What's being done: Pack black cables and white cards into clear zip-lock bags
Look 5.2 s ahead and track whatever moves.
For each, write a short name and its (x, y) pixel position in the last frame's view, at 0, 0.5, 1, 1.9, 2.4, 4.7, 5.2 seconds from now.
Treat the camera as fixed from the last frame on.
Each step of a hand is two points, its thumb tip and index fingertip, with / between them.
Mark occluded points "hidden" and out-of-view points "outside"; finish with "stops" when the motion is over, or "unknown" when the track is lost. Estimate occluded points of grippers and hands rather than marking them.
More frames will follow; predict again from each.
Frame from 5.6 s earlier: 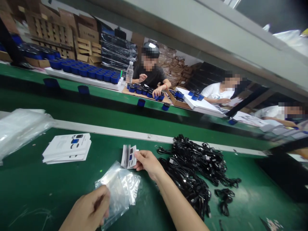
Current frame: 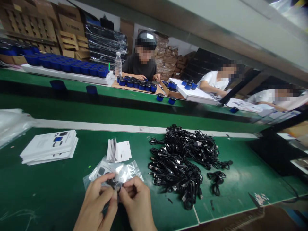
clear zip-lock bag: (101, 178) (102, 181) (109, 201) (118, 203) (117, 210) hidden hidden
folded white printed card: (101, 173) (99, 180) (106, 209) (117, 207) (116, 218) hidden hidden
coiled black cable: (114, 184) (102, 183) (103, 202) (120, 206) (116, 214) hidden hidden
clear zip-lock bag: hidden hidden hidden hidden hidden (105, 230) outside
left hand: (112, 194)/(114, 201) (118, 201)/(121, 208) unknown
right hand: (122, 191)/(118, 194) (124, 191)/(121, 183) (125, 192)/(125, 183) (132, 186)/(132, 196) (127, 185)/(125, 192) unknown

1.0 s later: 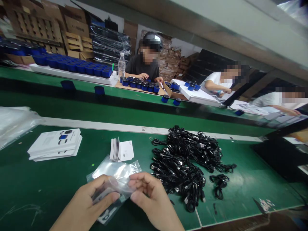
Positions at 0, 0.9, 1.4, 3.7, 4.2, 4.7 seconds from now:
clear zip-lock bag: (112, 198) (121, 201) (120, 208) hidden hidden hidden
folded white printed card: (109, 207) (120, 205) (120, 216) hidden hidden hidden
coiled black cable: (107, 199) (123, 204) (120, 212) hidden hidden hidden
clear zip-lock bag: hidden hidden hidden (109, 228) outside (110, 209)
right hand: (128, 191)/(128, 182) (135, 185)/(135, 195) (130, 184)/(128, 191) unknown

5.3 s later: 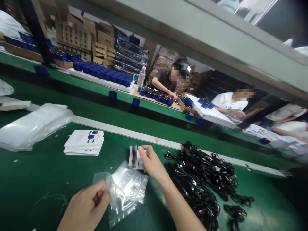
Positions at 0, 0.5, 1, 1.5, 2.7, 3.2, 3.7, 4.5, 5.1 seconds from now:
clear zip-lock bag: (103, 186) (115, 180) (118, 174) (127, 171) (128, 187) (118, 201) (124, 190) (125, 184) (131, 186)
folded white printed card: (140, 158) (141, 158) (125, 202) (137, 201) (132, 191) (119, 201) (122, 188) (124, 182) (129, 185)
coiled black cable: hidden hidden hidden hidden hidden hidden hidden (149, 197) (133, 187)
left hand: (108, 189)/(98, 205) (116, 178)/(112, 197) (117, 173)/(116, 184) (129, 185)/(126, 196) (129, 188)/(126, 199) unknown
right hand: (139, 150)/(139, 152) (146, 153)/(146, 164) (122, 207)/(130, 191) (145, 204)/(139, 211) (138, 210)/(136, 199) (137, 207)/(136, 206) (184, 174)/(179, 164) (147, 197)/(148, 196) (141, 203)/(142, 194)

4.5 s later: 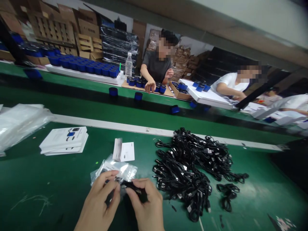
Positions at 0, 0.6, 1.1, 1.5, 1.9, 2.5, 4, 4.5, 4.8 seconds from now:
clear zip-lock bag: (107, 178) (113, 179) (115, 208) (122, 209) (122, 197) (123, 198) hidden hidden hidden
folded white printed card: (106, 176) (110, 179) (111, 216) (122, 213) (122, 201) (124, 203) hidden hidden hidden
coiled black cable: (132, 187) (115, 179) (111, 207) (122, 210) (123, 197) (123, 200) hidden hidden hidden
clear zip-lock bag: hidden hidden hidden hidden hidden hidden (113, 182) (118, 178) (120, 181)
left hand: (117, 186)/(120, 188) (121, 198)/(127, 198) (124, 188)/(122, 196) (119, 184)/(117, 194) (124, 187)/(126, 183) (122, 186)/(124, 188) unknown
right hand: (130, 187)/(131, 186) (125, 193)/(126, 185) (132, 196)/(130, 189) (138, 186)/(141, 201) (134, 184)/(131, 192) (134, 184)/(132, 194) (121, 197)/(112, 198) (135, 191)/(129, 192) (134, 188)/(130, 184)

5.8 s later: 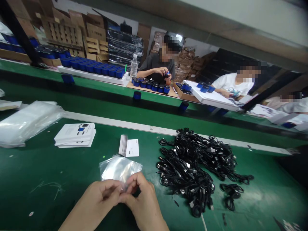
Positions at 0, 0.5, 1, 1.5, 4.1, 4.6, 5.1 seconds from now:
clear zip-lock bag: (122, 180) (124, 186) (124, 182) (111, 177) hidden (118, 175) (118, 177)
folded white printed card: hidden hidden hidden (131, 148) hidden (119, 172) (116, 175)
coiled black cable: hidden hidden hidden hidden hidden (181, 160) (134, 186)
left hand: (125, 185)/(126, 198) (125, 185)/(125, 193) (127, 188)/(115, 204) (108, 184)/(103, 197) unknown
right hand: (120, 197)/(126, 187) (130, 187)/(125, 192) (129, 188)/(125, 198) (127, 158)/(131, 156) (145, 173)/(146, 165) (176, 157)/(175, 155) (135, 189)/(129, 193)

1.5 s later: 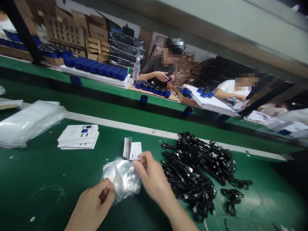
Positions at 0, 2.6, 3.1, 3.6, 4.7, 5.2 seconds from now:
clear zip-lock bag: (115, 181) hidden (122, 179) (122, 180) (125, 188) (128, 207)
folded white printed card: (136, 151) hidden (124, 175) (121, 178) (123, 188) (127, 211)
coiled black cable: hidden hidden (185, 164) (139, 191) (124, 184) (125, 205)
right hand: (132, 161)/(135, 159) (150, 177)/(150, 169) (180, 161)/(179, 159) (140, 193)/(134, 198) (133, 195)/(134, 187) (141, 195)/(141, 192)

